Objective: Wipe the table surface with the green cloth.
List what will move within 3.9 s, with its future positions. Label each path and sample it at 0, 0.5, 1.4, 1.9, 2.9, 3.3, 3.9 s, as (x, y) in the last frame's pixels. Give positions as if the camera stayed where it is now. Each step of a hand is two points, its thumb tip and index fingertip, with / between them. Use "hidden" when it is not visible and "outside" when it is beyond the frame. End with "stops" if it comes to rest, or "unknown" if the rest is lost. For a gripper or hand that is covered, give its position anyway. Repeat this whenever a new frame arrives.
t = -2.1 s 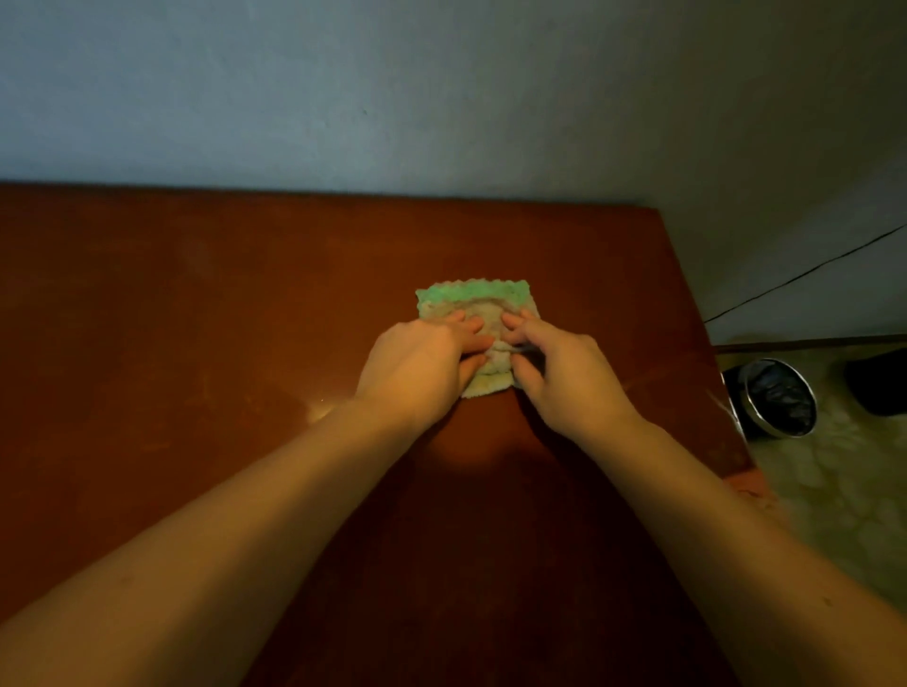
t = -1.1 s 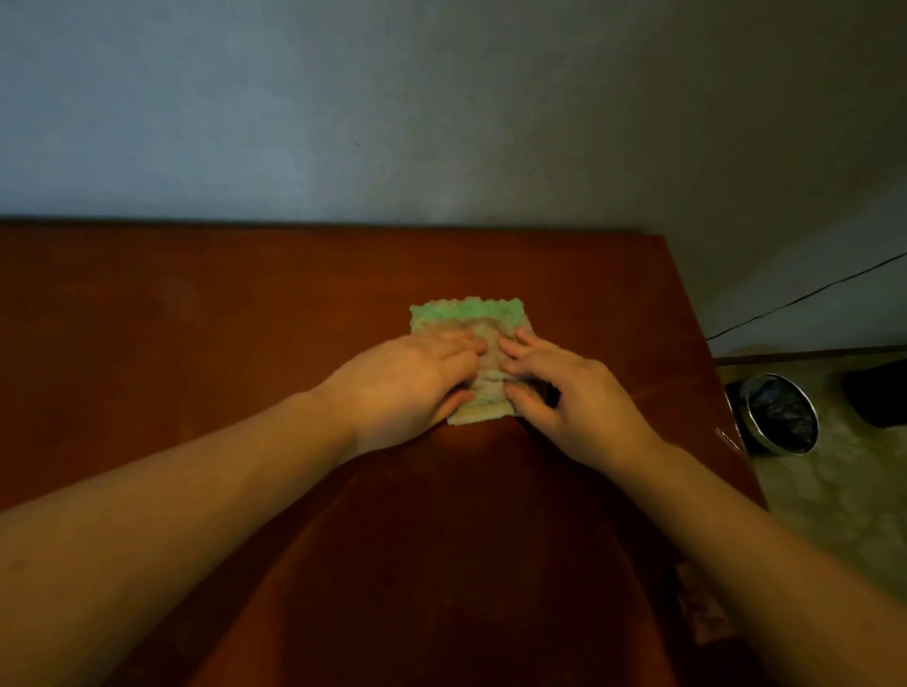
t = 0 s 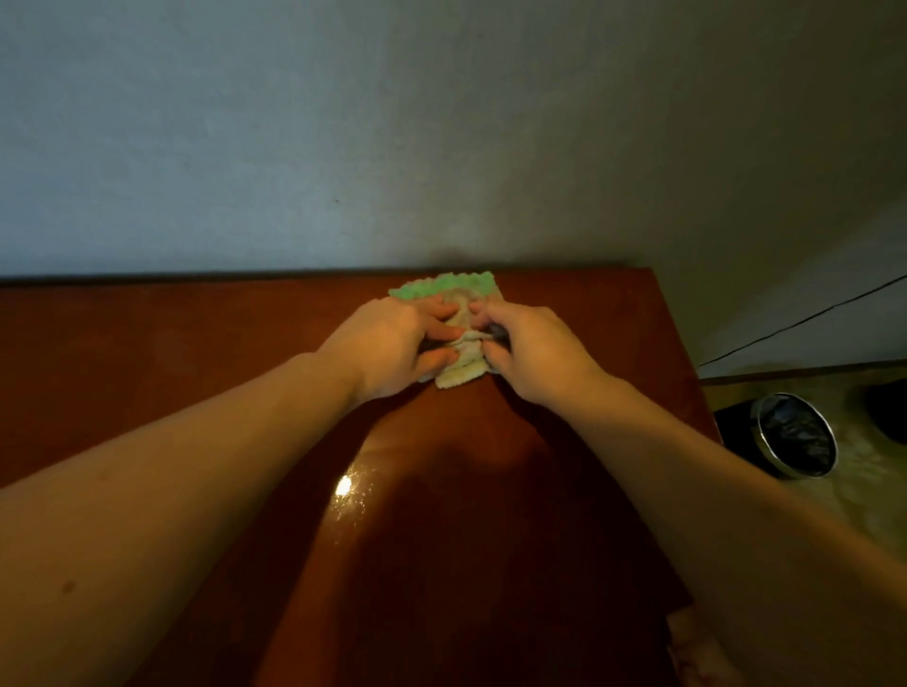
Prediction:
green and beige cloth: (456, 326) (465, 306) (539, 310) (544, 316) (556, 383) (558, 406) (574, 401)
left hand: (460, 350)/(469, 320) (467, 329)/(473, 304) (540, 331)/(546, 309) (547, 337)/(552, 311) (556, 411)/(568, 377) (566, 433)/(575, 402) (580, 428)/(587, 395)
right hand: (479, 345)/(470, 325) (491, 325)/(485, 314) (564, 331)/(555, 290) (567, 338)/(557, 294) (588, 413)/(576, 369) (592, 434)/(579, 392) (608, 421)/(590, 380)

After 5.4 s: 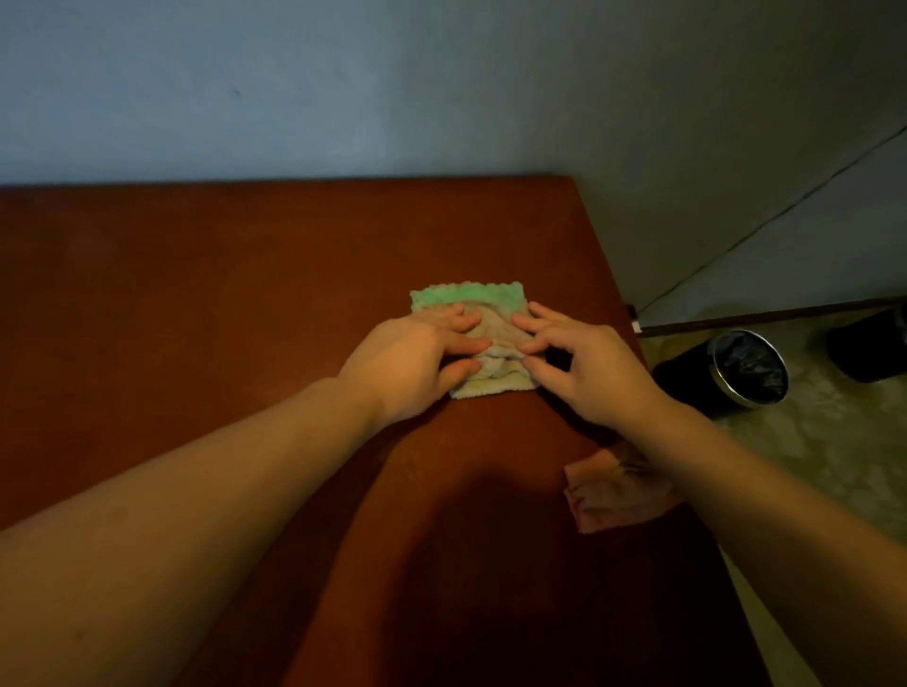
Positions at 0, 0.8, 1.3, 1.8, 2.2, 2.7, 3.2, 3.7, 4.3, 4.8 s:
green and beige cloth: (485, 337) (485, 370) (484, 355) (485, 371) (489, 405) (496, 421) (497, 417) (499, 420) (507, 460) (510, 484)
left hand: (481, 360)/(494, 330) (477, 395)/(497, 364) (480, 379)/(500, 348) (483, 397)/(497, 364) (489, 434)/(498, 399) (493, 450)/(507, 414) (489, 447)/(488, 427) (480, 455)/(484, 435) (488, 485)/(482, 471) (487, 507)/(483, 494)
right hand: (525, 362)/(518, 354) (524, 407)/(518, 396) (514, 388)/(526, 374) (519, 393)/(525, 385) (520, 416)/(522, 410) (527, 437)/(524, 433) (530, 439)/(531, 432) (527, 433)/(532, 429) (540, 474)/(541, 464) (546, 505)/(545, 498)

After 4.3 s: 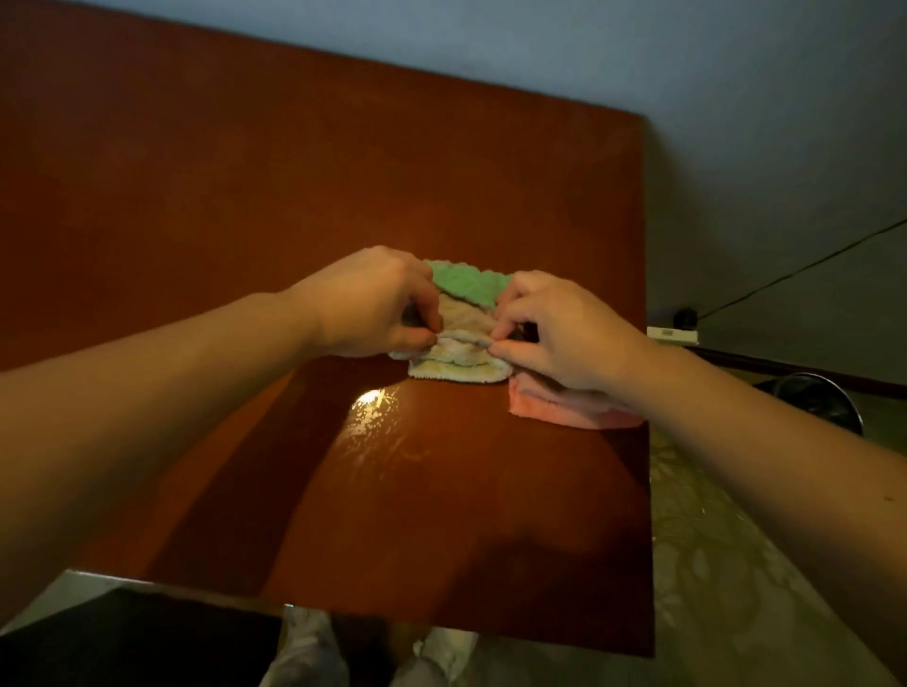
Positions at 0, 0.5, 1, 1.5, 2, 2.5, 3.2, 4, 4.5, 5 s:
green and beige cloth: (462, 323) (455, 340) (448, 341) (435, 390) (419, 458) (411, 512) (411, 499) (421, 562) (466, 568) (504, 583)
left hand: (437, 335)/(437, 326) (427, 350)/(430, 342) (424, 358)/(424, 352) (410, 408)/(411, 396) (384, 485)/(396, 469) (376, 541)/(385, 528) (386, 546)/(393, 526) (398, 609)/(403, 593) (444, 612)/(447, 598) (482, 627)/(482, 609)
right hand: (490, 346)/(495, 342) (481, 368)/(485, 366) (473, 359)/(479, 359) (461, 406)/(467, 398) (457, 491)/(460, 484) (446, 553)/(450, 544) (444, 534)/(430, 493) (457, 604)/(439, 566) (503, 616)/(485, 574) (542, 639)/(524, 590)

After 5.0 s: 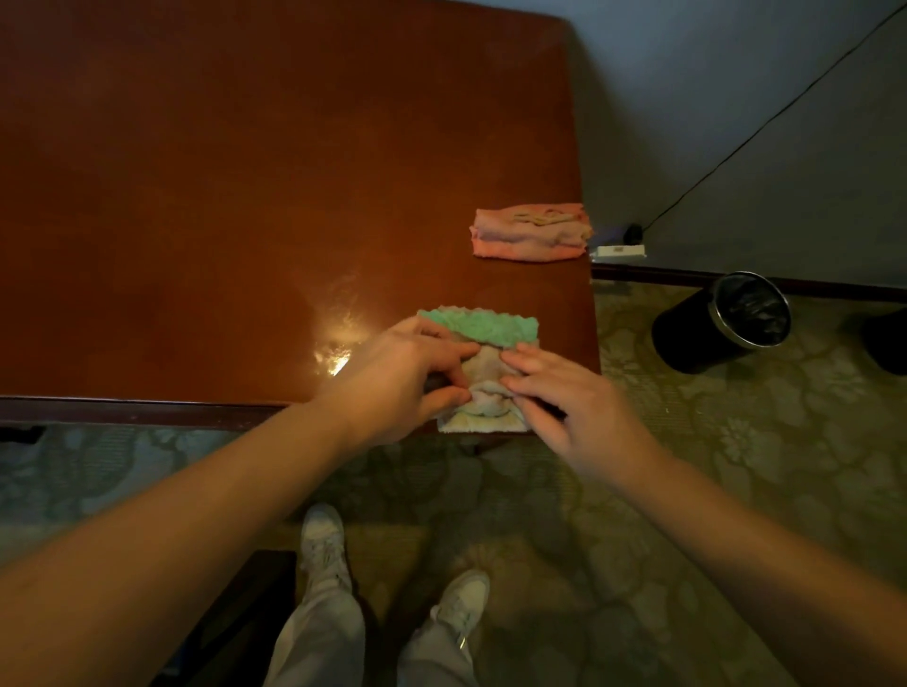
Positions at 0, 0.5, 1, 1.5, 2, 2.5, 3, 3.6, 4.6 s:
green and beige cloth: (483, 368) (510, 372) (542, 361) (556, 352) (552, 333) (543, 322) (533, 323) (531, 301) (549, 287)
folded pink cloth: (530, 232) (530, 232) (530, 232) (530, 232) (530, 232) (530, 232) (530, 232) (526, 232) (558, 150)
left hand: (469, 395)/(468, 387) (494, 398)/(496, 386) (530, 386)/(530, 375) (546, 377)/(545, 367) (545, 354)/(541, 346) (536, 344)/(530, 337) (521, 345)/(519, 339) (521, 328)/(536, 308) (533, 304)/(548, 295)
right hand: (518, 407)/(501, 377) (548, 409)/(529, 381) (572, 397)/(559, 369) (589, 386)/(575, 358) (582, 362)/(570, 336) (570, 344)/(557, 323) (561, 352)/(551, 329) (545, 224)/(535, 202) (582, 158)/(576, 142)

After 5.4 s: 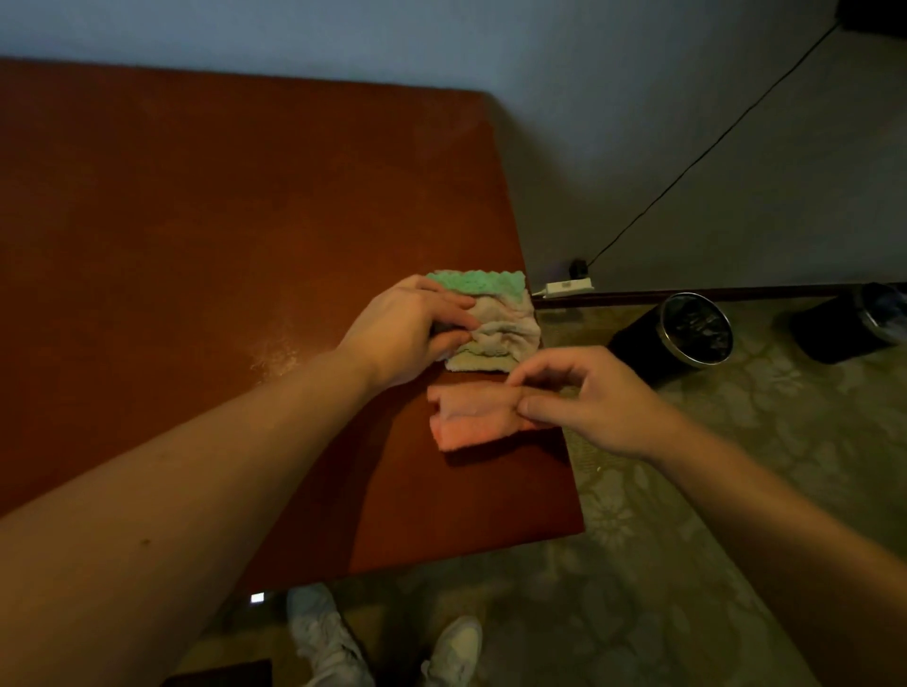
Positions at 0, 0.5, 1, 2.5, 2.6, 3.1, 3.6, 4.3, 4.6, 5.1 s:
green and beige cloth: (485, 320) (481, 329) (471, 337) (473, 265) (469, 271) (456, 253) (454, 240) (458, 195) (448, 173) (447, 157)
folded pink cloth: (490, 412) (488, 452) stops
left hand: (467, 334)/(479, 315) (468, 358)/(487, 337) (451, 364)/(464, 342) (456, 282)/(466, 271) (447, 293)/(456, 286) (435, 271)/(449, 261) (436, 248)/(446, 250) (442, 203)/(450, 195) (434, 177)/(441, 170) (436, 167)/(443, 158)
right hand: (520, 406)/(507, 389) (514, 361)/(500, 324) (504, 373)/(493, 348) (503, 294)/(494, 268) (499, 304)/(488, 280) (487, 288)/(477, 263) (485, 270)/(476, 246) (484, 219)/(478, 199) (474, 193)/(464, 175) (473, 171)/(465, 155)

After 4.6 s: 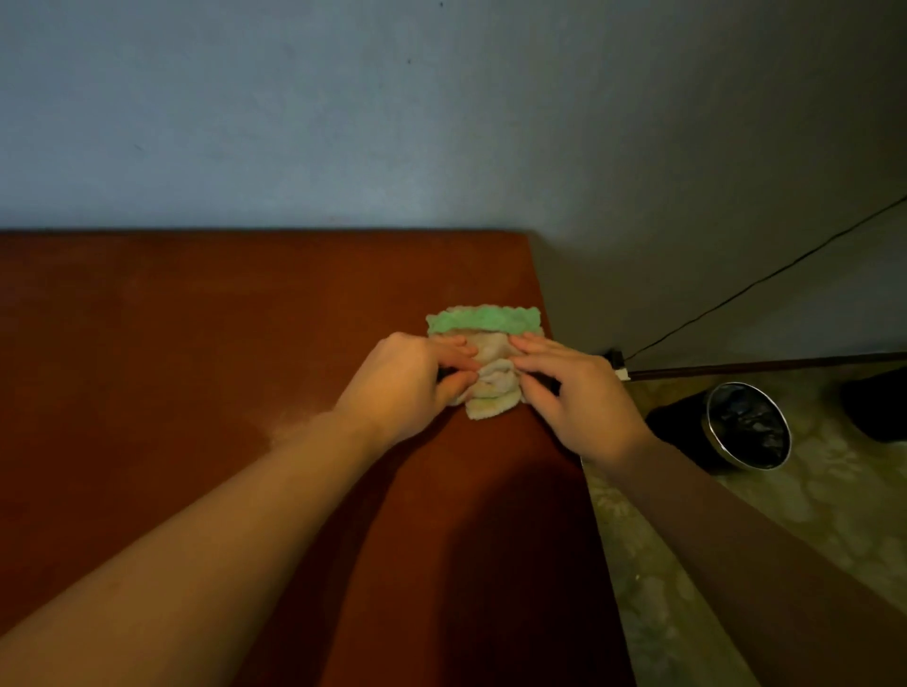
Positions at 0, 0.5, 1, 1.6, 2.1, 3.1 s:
green and beige cloth: (489, 358) (487, 332) (494, 316) (504, 266) (470, 258) (431, 385)
left hand: (473, 373)/(480, 357) (473, 351)/(481, 333) (479, 325)/(486, 313) (500, 278)/(500, 265) (458, 268)/(458, 258) (412, 414)/(418, 393)
right hand: (520, 380)/(507, 355) (518, 349)/(507, 326) (526, 344)/(519, 323) (527, 282)/(529, 273) (492, 272)/(494, 264) (468, 401)/(452, 378)

